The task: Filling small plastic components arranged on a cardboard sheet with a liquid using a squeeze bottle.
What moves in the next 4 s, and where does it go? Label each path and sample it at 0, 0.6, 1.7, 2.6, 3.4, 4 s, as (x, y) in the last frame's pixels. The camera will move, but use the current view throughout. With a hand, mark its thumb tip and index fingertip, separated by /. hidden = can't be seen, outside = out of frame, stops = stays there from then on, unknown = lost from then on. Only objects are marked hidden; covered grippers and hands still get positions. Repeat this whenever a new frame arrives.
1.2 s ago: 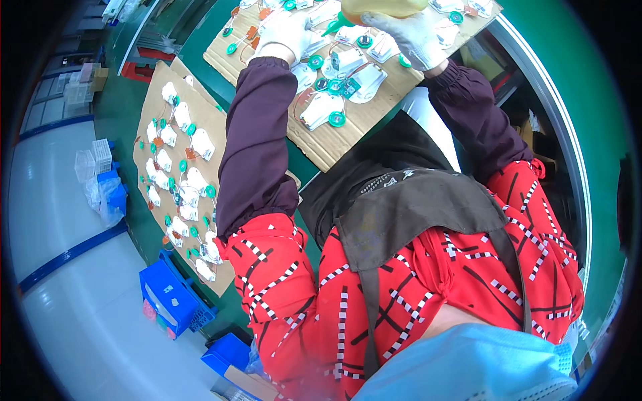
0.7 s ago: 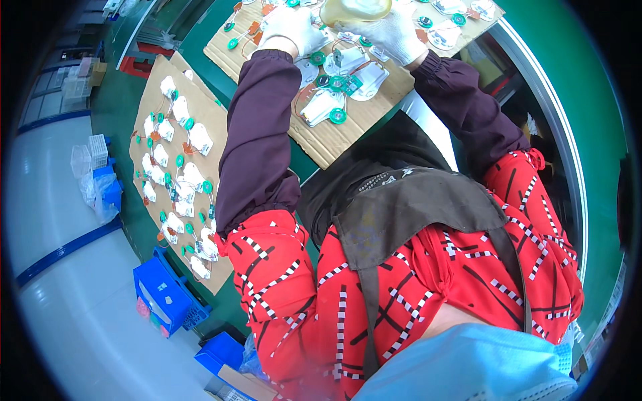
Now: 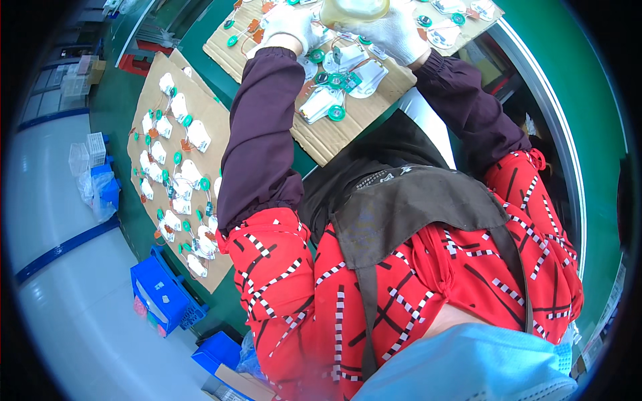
squeeze bottle of amber liquid with green nozzle: (355, 10) (372, 7) outside outside outside outside
left hand: (317, 32)/(307, 21) (326, 33)/(308, 26) (275, 3)/(271, 3) outside outside (293, 2)/(274, 4)
right hand: (333, 25)/outside (355, 11)/outside outside outside outside outside

